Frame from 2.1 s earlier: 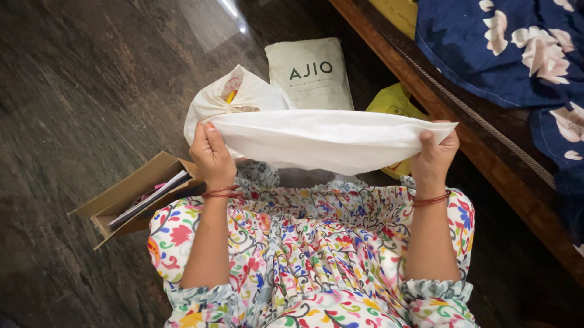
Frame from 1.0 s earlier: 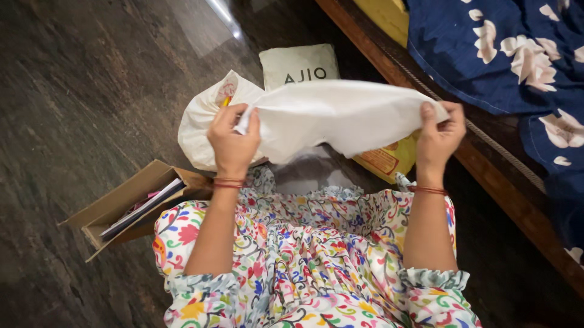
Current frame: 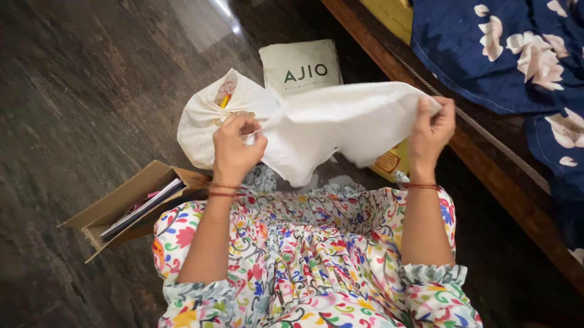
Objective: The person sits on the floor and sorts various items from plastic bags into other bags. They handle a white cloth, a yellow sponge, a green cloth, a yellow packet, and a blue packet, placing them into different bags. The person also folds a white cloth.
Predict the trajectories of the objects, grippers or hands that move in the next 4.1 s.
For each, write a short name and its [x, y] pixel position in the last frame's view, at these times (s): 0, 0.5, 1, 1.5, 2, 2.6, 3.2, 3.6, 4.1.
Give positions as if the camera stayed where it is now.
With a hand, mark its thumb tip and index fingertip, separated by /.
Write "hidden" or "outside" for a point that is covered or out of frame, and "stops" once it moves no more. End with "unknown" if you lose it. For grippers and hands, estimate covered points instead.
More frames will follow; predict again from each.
white cloth bag: [336, 125] [381, 140] [387, 146] [329, 134] [330, 134] [293, 148] [226, 153] [220, 195] [240, 199]
left hand: [259, 133]/[256, 127] [323, 197]/[347, 168] [328, 187]/[353, 172] [309, 105]/[318, 88] [328, 122]/[319, 98] [271, 125]/[290, 96] [103, 169]/[103, 119] [123, 240]/[118, 193] [175, 257]/[151, 196]
right hand: [425, 95]/[425, 105] [423, 98]/[424, 106] [417, 108]/[421, 112] [345, 173]/[356, 174] [318, 189]/[318, 182] [334, 189]/[325, 162] [388, 162]/[376, 134] [345, 174]/[335, 162] [340, 163]/[338, 135]

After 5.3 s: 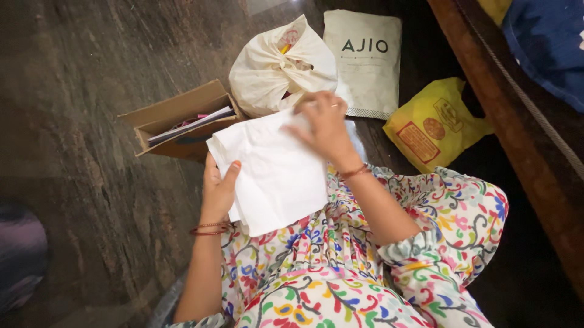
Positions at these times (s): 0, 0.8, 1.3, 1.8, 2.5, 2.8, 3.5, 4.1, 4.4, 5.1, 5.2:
white cloth bag: [274, 170] [329, 140] [378, 131] [385, 121] [385, 145] [387, 146] [379, 124] [387, 128] [398, 138] [392, 107] [390, 112]
left hand: [238, 162]/[229, 143] [275, 168]/[272, 159] [312, 140]/[326, 100] [353, 111]/[334, 73] [356, 134]/[360, 98] [356, 136]/[364, 99] [347, 128]/[345, 70] [343, 133]/[352, 110] [327, 106]/[358, 86] [355, 122]/[355, 105] [358, 128]/[358, 110]
right hand: [289, 126]/[299, 109] [351, 170]/[353, 142] [415, 131]/[405, 110] [407, 139]/[403, 123] [443, 124]/[427, 110] [454, 118]/[436, 108] [408, 134]/[404, 123] [426, 129]/[423, 116] [442, 126]/[445, 139] [415, 131]/[414, 111] [401, 129]/[410, 117]

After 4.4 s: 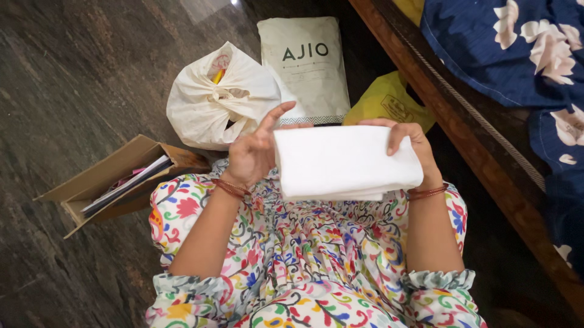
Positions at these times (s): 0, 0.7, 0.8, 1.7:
white cloth bag: [345, 162] [337, 124] [337, 128] [391, 166]
left hand: [265, 145]/[295, 115] [303, 146]/[300, 127] [308, 150]/[305, 130] [378, 99]/[374, 88]
right hand: [385, 141]/[390, 154] [361, 148]/[359, 122] [351, 144]/[358, 128] [348, 171]/[349, 172]

